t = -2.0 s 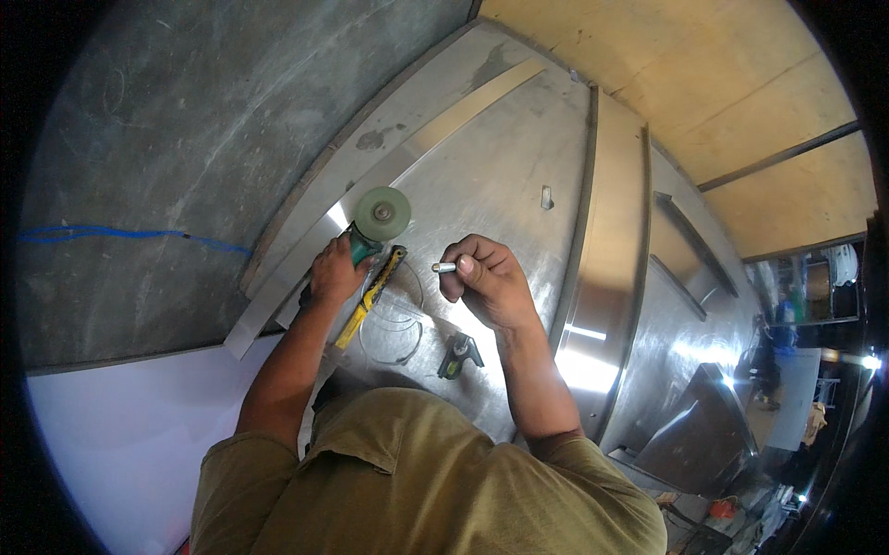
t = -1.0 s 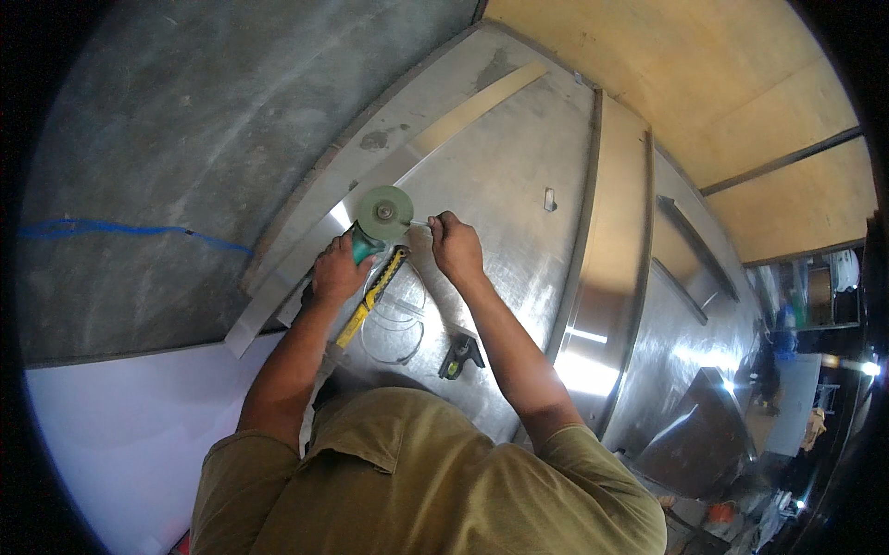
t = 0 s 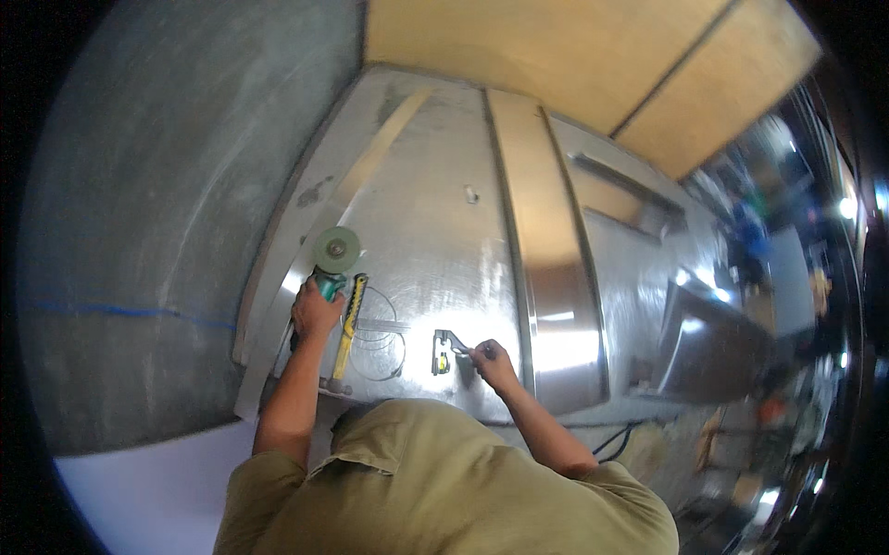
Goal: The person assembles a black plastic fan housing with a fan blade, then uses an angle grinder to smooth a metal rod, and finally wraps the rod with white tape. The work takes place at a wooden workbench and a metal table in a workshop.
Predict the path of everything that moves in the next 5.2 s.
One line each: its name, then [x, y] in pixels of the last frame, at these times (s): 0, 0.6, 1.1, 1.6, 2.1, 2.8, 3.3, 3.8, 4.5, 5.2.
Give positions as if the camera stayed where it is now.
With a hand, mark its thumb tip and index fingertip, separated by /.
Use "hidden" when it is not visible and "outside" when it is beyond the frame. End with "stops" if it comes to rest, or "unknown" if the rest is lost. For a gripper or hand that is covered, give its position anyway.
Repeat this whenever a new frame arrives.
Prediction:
small metal rod: [471, 352] [510, 472] outside outside outside outside outside hidden hidden hidden
left hand: [338, 295]/[312, 281] [372, 360]/[364, 334] [455, 466]/[461, 449] [518, 490]/[516, 481] [597, 516]/[597, 509] outside outside outside unknown
right hand: [470, 349]/[473, 351] [498, 484]/[503, 481] outside outside outside outside outside unknown

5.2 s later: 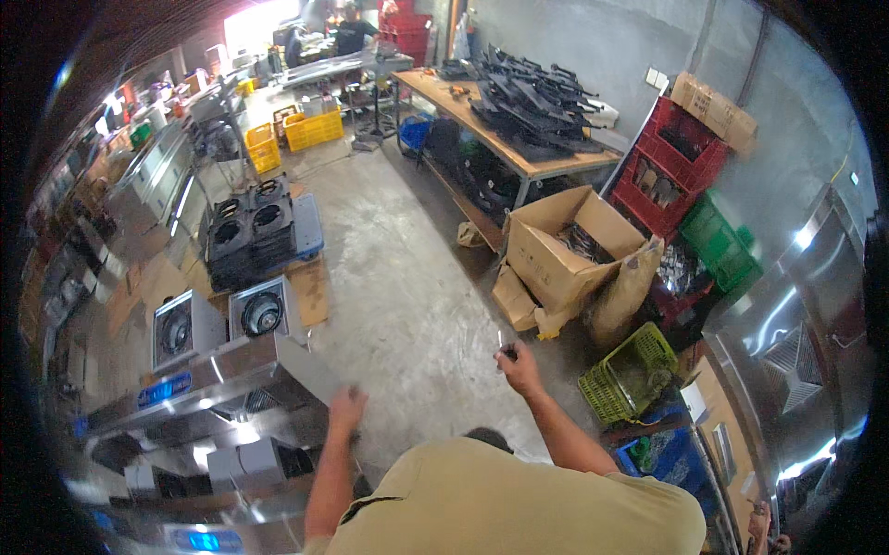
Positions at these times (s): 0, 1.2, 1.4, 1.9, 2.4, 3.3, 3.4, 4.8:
small metal rod: [501, 344] [396, 125] [391, 111] [393, 102] hidden hidden hidden hidden
blue plastic parts bin: [415, 135] [415, 135] [415, 135] [415, 135] [415, 135] [415, 137] [411, 135] [397, 70]
left hand: [366, 396]/[356, 389] [364, 153]/[365, 161] [388, 117]/[391, 123] [392, 103]/[394, 105] [410, 133]/[408, 138] [420, 141]/[419, 141] [416, 139]/[415, 139] [374, 66]/[376, 67]
right hand: [499, 354]/[504, 353] [395, 129]/[397, 129] [390, 116]/[392, 114] [399, 90]/[399, 89] [416, 88]/[420, 85] [416, 87]/[420, 85] [415, 88]/[420, 86] [432, 91]/[435, 91]

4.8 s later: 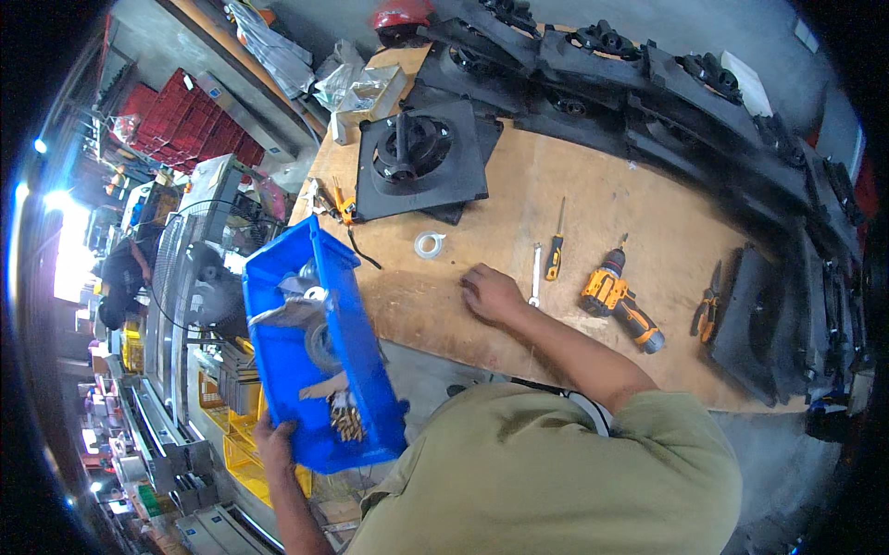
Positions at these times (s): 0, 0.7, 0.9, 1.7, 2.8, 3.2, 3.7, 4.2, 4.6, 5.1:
blue plastic parts bin: [322, 347] [374, 300] stops
roll of white thread tape: [429, 246] [510, 255] [504, 302] [551, 323] [544, 335] [603, 331] [591, 324] [614, 342] [610, 339] [605, 315]
small brass fitting: hidden hidden hidden hidden [501, 310] [563, 306] [558, 299] [568, 335] [564, 345] [569, 344]
left hand: [291, 427]/[284, 404] [383, 356]/[368, 354] [394, 353]/[358, 344] [431, 322]/[427, 316] [501, 321]/[496, 289] [557, 316]/[559, 294] [553, 308]/[553, 283] [565, 337]/[570, 318] [563, 361]/[569, 332] [566, 347]/[560, 321]
right hand: [467, 294]/[465, 278] [512, 277]/[517, 262] [515, 326]/[515, 304] [554, 334]/[548, 332] [543, 362]/[540, 339] [592, 357]/[585, 332] [582, 349]/[577, 329] [602, 359]/[603, 322] [592, 360]/[596, 319] [593, 305]/[588, 287]

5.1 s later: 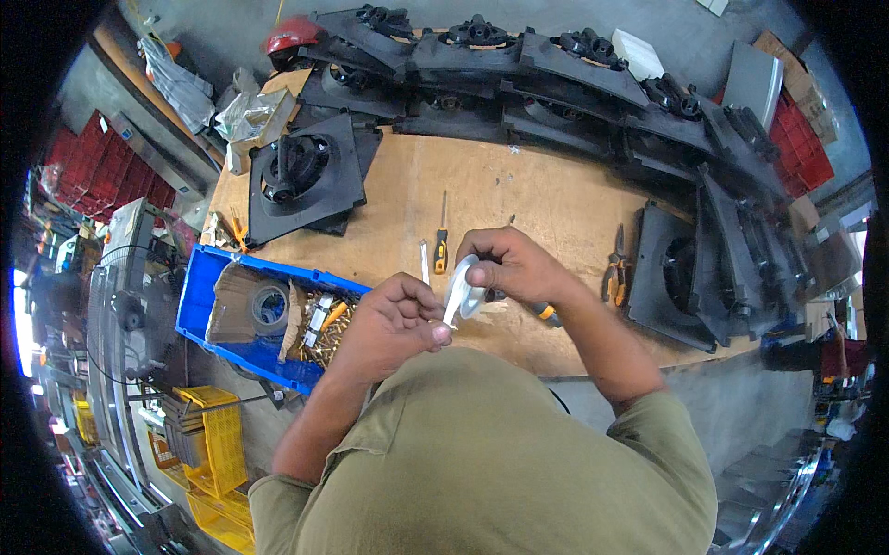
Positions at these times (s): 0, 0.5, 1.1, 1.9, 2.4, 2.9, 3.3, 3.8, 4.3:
roll of white thread tape: [465, 287] [455, 281] [455, 282] [431, 329] [471, 316] [458, 263] [452, 261] [470, 261] [463, 266]
small brass fitting: [447, 326] [432, 315] [420, 307] [411, 270] [438, 294] [451, 327] [444, 325] hidden hidden
left hand: [444, 330]/[434, 306] [424, 314]/[420, 297] [419, 315]/[412, 290] [406, 281]/[398, 267] [436, 303]/[426, 283] [447, 330]/[439, 316] [438, 326]/[436, 301] [456, 316]/[459, 310] [438, 331]/[445, 326]
right hand: [459, 282]/[459, 267] [470, 286]/[461, 287] [454, 324]/[450, 275] [439, 372]/[435, 339] [478, 376]/[440, 319] [480, 305]/[457, 262] [475, 299]/[455, 258] [477, 297]/[462, 261] [473, 299]/[460, 277]

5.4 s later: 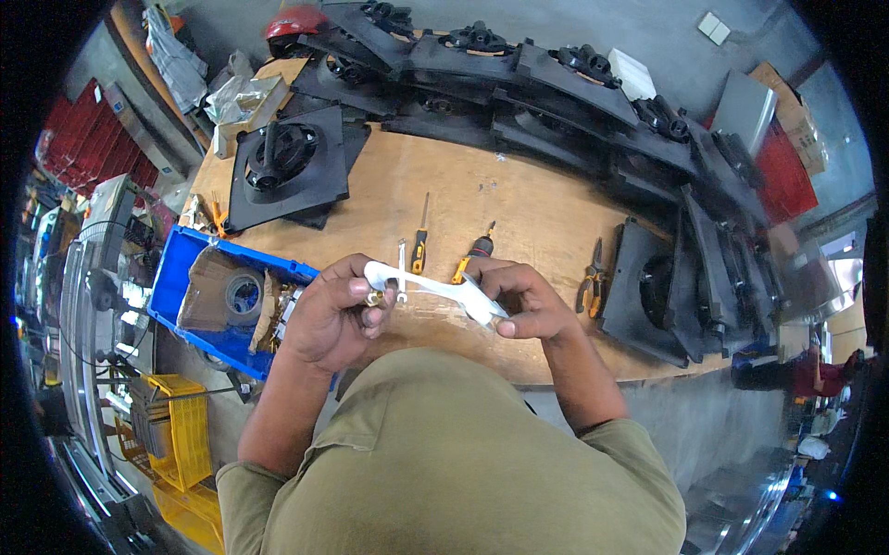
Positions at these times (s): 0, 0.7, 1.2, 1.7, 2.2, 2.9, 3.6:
roll of white thread tape: [482, 302] [462, 273] [449, 292] [468, 298] [477, 298] [503, 288] [421, 294]
small brass fitting: [375, 297] [361, 285] [362, 289] [354, 292] [341, 286] [366, 307] [450, 297]
left hand: [356, 285]/[371, 280] [344, 270]/[362, 264] [346, 276]/[366, 263] [338, 282]/[359, 262] [324, 272]/[343, 259] [357, 303]/[369, 292] [415, 302]/[414, 269]
right hand: [498, 337]/[487, 315] [478, 289]/[466, 274] [475, 286]/[470, 277] [490, 285]/[492, 282] [496, 297]/[496, 287] [527, 293]/[527, 279] [449, 299]/[459, 304]

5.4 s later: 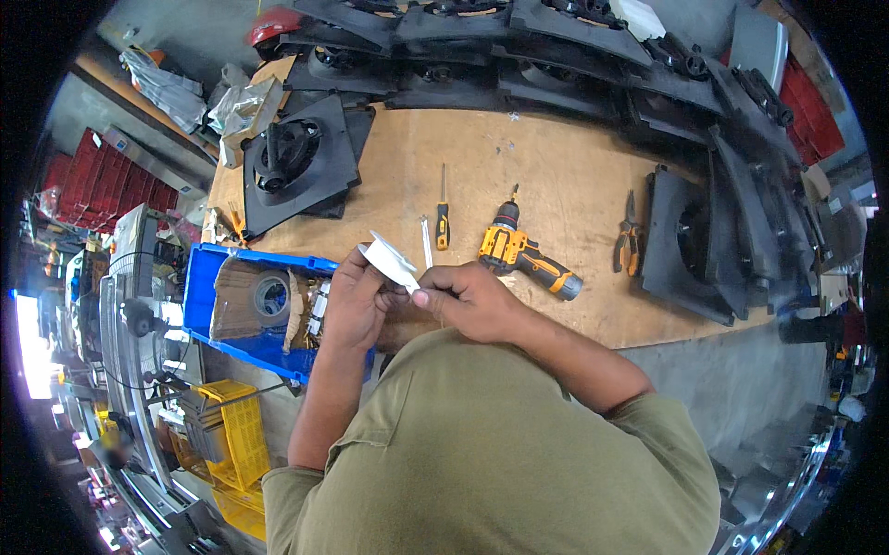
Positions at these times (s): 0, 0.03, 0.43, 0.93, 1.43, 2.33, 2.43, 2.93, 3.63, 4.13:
roll of white thread tape: [390, 259] [388, 259] [394, 257] [417, 276] [428, 294] [406, 253] [404, 252] [382, 250] [392, 251] [393, 256]
small brass fitting: [414, 291] [413, 293] [422, 295] [430, 225] [434, 218] [437, 261] [437, 257] [440, 244] [426, 250] [437, 250]
left hand: [382, 259]/[387, 252] [380, 257]/[384, 251] [387, 251]/[383, 246] [408, 270]/[404, 257] [418, 286]/[414, 265] [399, 255]/[387, 253] [399, 255]/[384, 252] [374, 254]/[366, 252] [390, 255]/[382, 252] [391, 260]/[379, 257]
right hand: [414, 305]/[416, 297] [414, 307]/[417, 301] [427, 305]/[433, 301] [438, 231]/[419, 245] [445, 218]/[430, 241] [429, 273]/[441, 265] [431, 268]/[443, 266] [445, 254]/[452, 248] [422, 265]/[434, 262] [440, 265]/[451, 258]

